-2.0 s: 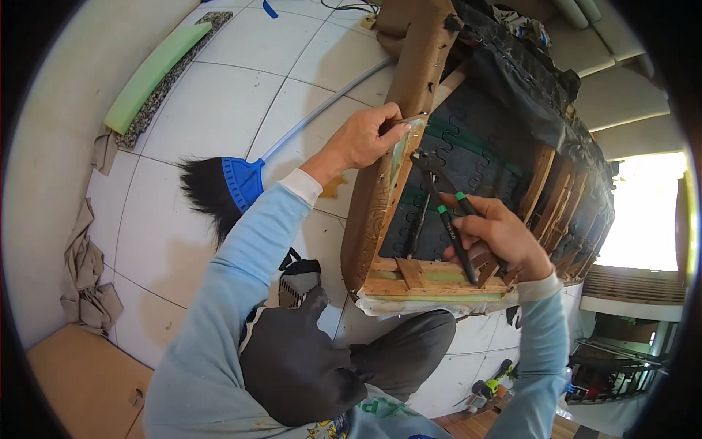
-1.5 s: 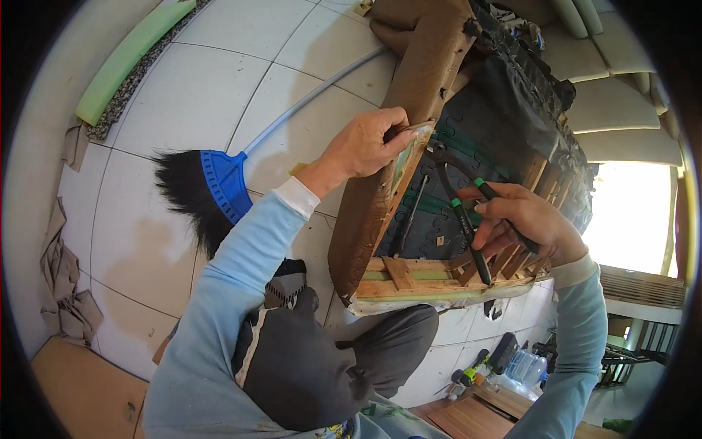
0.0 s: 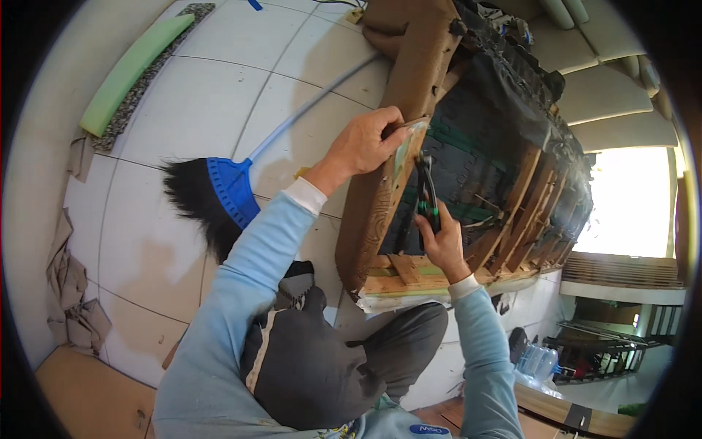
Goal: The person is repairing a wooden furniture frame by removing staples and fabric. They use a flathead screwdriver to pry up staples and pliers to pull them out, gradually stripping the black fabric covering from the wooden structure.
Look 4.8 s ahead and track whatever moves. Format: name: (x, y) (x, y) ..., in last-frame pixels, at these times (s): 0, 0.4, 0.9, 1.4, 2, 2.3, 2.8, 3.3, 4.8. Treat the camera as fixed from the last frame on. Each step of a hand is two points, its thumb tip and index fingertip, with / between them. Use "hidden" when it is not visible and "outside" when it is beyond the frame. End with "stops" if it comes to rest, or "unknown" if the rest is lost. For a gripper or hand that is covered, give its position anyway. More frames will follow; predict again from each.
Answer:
black pliers with green-banded handles: (427, 198) (441, 217) stops
flathead screwdriver with dark handle: (407, 225) (407, 225) (427, 202) (406, 192) (415, 191) (409, 190) (395, 182) (383, 181) (386, 163)
brown upholstery fabric cover: (384, 167) (386, 170) (386, 164) (391, 165) (391, 175) (390, 175) (386, 170) (405, 102) (409, 104)
left hand: (408, 133)/(394, 132) (416, 134)/(388, 132) (408, 129)/(393, 126) (409, 131)/(395, 129) (414, 137)/(398, 136) (411, 134)/(396, 135) (408, 133)/(390, 135) (408, 135)/(407, 104) (400, 136)/(399, 127)
right hand: (418, 217)/(425, 198) (410, 231)/(426, 218) (417, 228)/(436, 205) (411, 213)/(412, 190) (421, 205)/(417, 183) (412, 202)/(410, 180) (393, 199)/(401, 177) (381, 180)/(371, 197) (386, 158)/(371, 171)

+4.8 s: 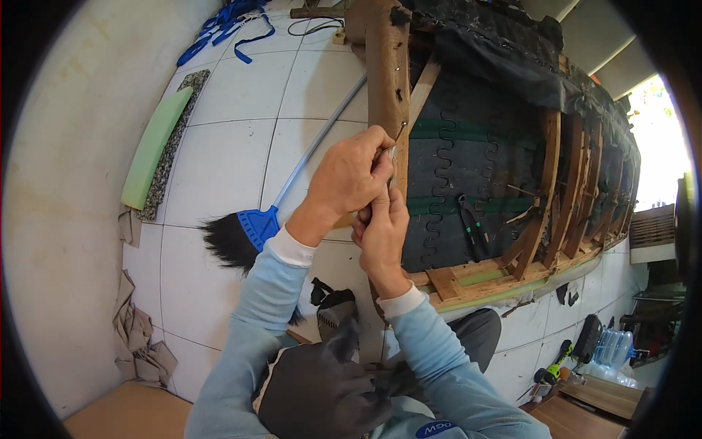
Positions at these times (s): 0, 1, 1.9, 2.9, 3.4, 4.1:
flathead screwdriver with dark handle: (389, 184) (429, 184) (380, 164) (453, 149) (417, 153) (415, 231)
brown upholstery fabric cover: (388, 119) (380, 161) (384, 91) (379, 150) (367, 148) (359, 174)
left hand: (388, 155)/(386, 145) (392, 120)/(370, 122) (391, 117)/(374, 124) (398, 91)/(375, 91) (373, 72)/(360, 73) (361, 109)/(383, 88)
right hand: (382, 181)/(373, 197) (425, 203)/(432, 178) (369, 168)/(381, 146) (456, 166)/(453, 143) (421, 171)/(419, 147) (452, 252)/(472, 222)

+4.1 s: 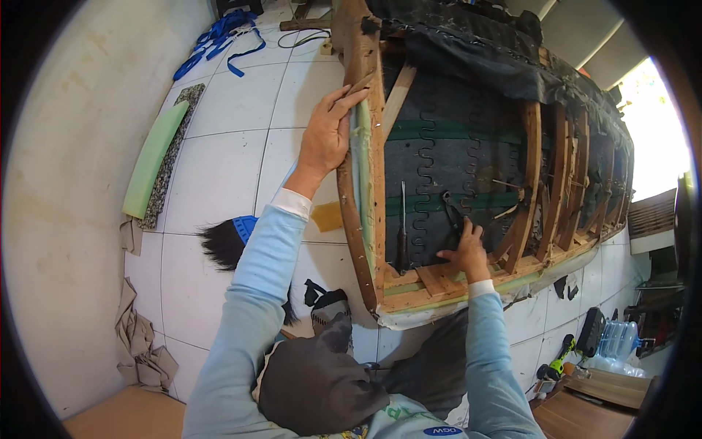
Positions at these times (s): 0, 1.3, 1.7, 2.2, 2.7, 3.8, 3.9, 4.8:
black pliers with green-banded handles: (454, 216) (436, 88) (426, 83) (426, 88) (437, 124) (456, 121) stops
brown upholstery fabric cover: (347, 173) (370, 157) (369, 157) (370, 160) (370, 154) (370, 162) stops
left hand: (347, 112)/(366, 92) (387, 107)/(382, 85) (392, 104)/(385, 81) (392, 104)/(386, 82) (383, 102)/(356, 67) (390, 103)/(359, 62) (388, 114)/(378, 85) (380, 115)/(372, 105)
right hand: (446, 251)/(465, 220) (482, 92)/(450, 58) (469, 85)/(441, 50) (464, 81)/(464, 70) (462, 152)/(467, 136) (506, 132)/(473, 86) (506, 133)/(474, 87) (499, 135)/(474, 92)

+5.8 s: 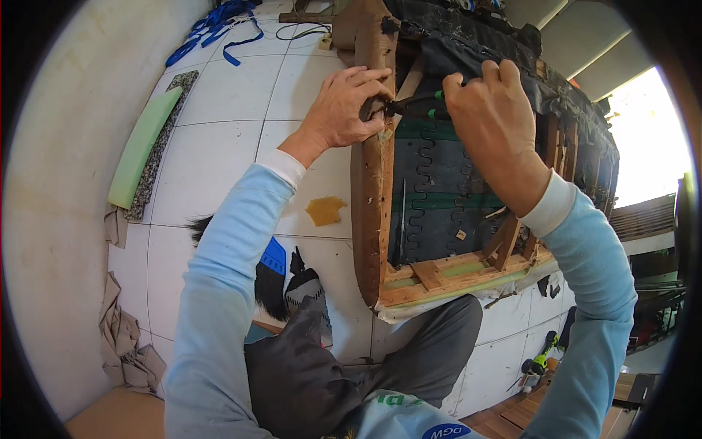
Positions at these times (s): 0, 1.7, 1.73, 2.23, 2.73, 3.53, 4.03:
black pliers with green-banded handles: (428, 105) (459, 155) (459, 156) (439, 178) (451, 200) stops
flathead screwdriver with dark handle: (401, 224) (401, 224) (401, 224) (401, 224) (408, 221) (427, 175) (410, 145)
brown upholstery fabric cover: (370, 162) (373, 150) (372, 150) (375, 147) (369, 150) stops
left hand: (376, 115)/(385, 95) (384, 86)/(375, 80) (382, 85)/(374, 79) (391, 91)/(368, 76) (381, 78)/(363, 78) (386, 85)/(363, 87) (378, 84)/(362, 88)
right hand: (468, 101)/(469, 96) (462, 180)/(469, 165) (461, 183)/(468, 168) (409, 227)/(433, 208) (400, 248)/(413, 242) (412, 185)/(419, 173) (408, 170)/(413, 144)

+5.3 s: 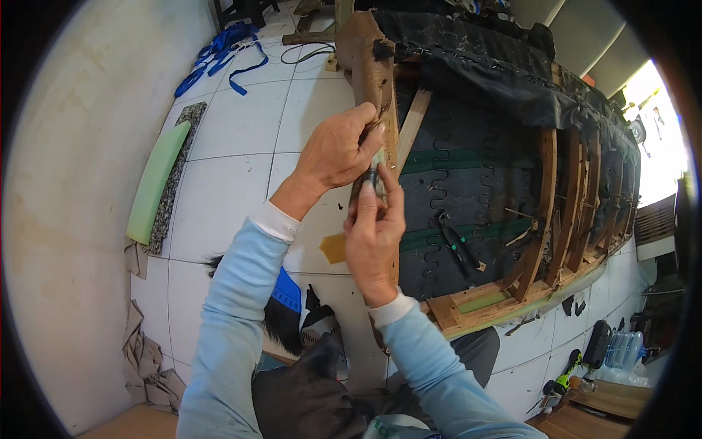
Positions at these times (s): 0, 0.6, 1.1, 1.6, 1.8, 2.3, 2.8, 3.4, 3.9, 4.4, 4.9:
flathead screwdriver with dark handle: (372, 173) (396, 149) (360, 163) (355, 158) (368, 146) (593, 164) (404, 180) (394, 171) (394, 172) (373, 159) (363, 117)
brown upholstery fabric cover: (370, 116) (371, 155) (371, 105) (374, 104) (378, 104) (375, 173) (370, 173) (371, 175) (369, 172) (374, 97) (364, 83)
left hand: (382, 128)/(367, 130) (384, 110)/(377, 125) (373, 120)/(364, 135) (376, 119)/(363, 130) (379, 122)/(369, 136) (395, 112)/(369, 115) (376, 102)/(362, 99) (380, 93)/(369, 93) (382, 108)/(379, 106) (380, 104)/(369, 103) (371, 98)/(366, 103)
right hand: (364, 189)/(373, 167) (408, 152)/(391, 144) (358, 173)/(365, 157) (357, 162)/(364, 149) (373, 147)/(377, 136) (609, 124)/(602, 104) (405, 192)/(405, 171) (390, 185)/(394, 164) (388, 193)/(394, 170) (366, 178)/(374, 158) (365, 126)/(372, 116)

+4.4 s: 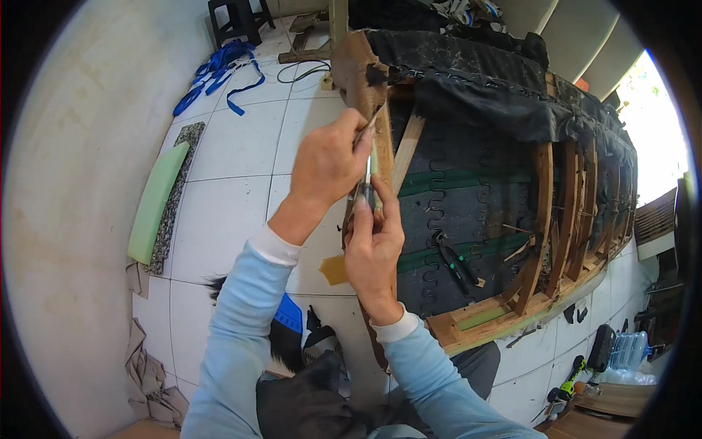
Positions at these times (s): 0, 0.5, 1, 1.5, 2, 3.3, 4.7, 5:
black pliers with green-banded handles: (454, 262) (454, 262) (454, 262) (445, 249) (453, 246) (430, 125) (451, 183) (464, 142)
flathead screwdriver with dark handle: (367, 187) (353, 146) (620, 193) (416, 285) stops
brown upholstery fabric cover: (366, 123) (356, 109) (350, 196) (342, 217) (354, 219) (367, 211) stops
left hand: (373, 129)/(362, 129) (364, 124)/(359, 129) (353, 121)/(344, 125) (338, 120)/(331, 118) (356, 138)/(380, 115) (396, 144)/(381, 113) (395, 143)/(389, 117) (391, 142)/(387, 119)
right hand: (361, 205)/(368, 184) (358, 154)/(365, 142) (615, 154)/(620, 137) (437, 271)/(459, 241) (455, 265)/(469, 253) (480, 125)/(444, 94) (473, 207)/(470, 181) (511, 165)/(487, 118)

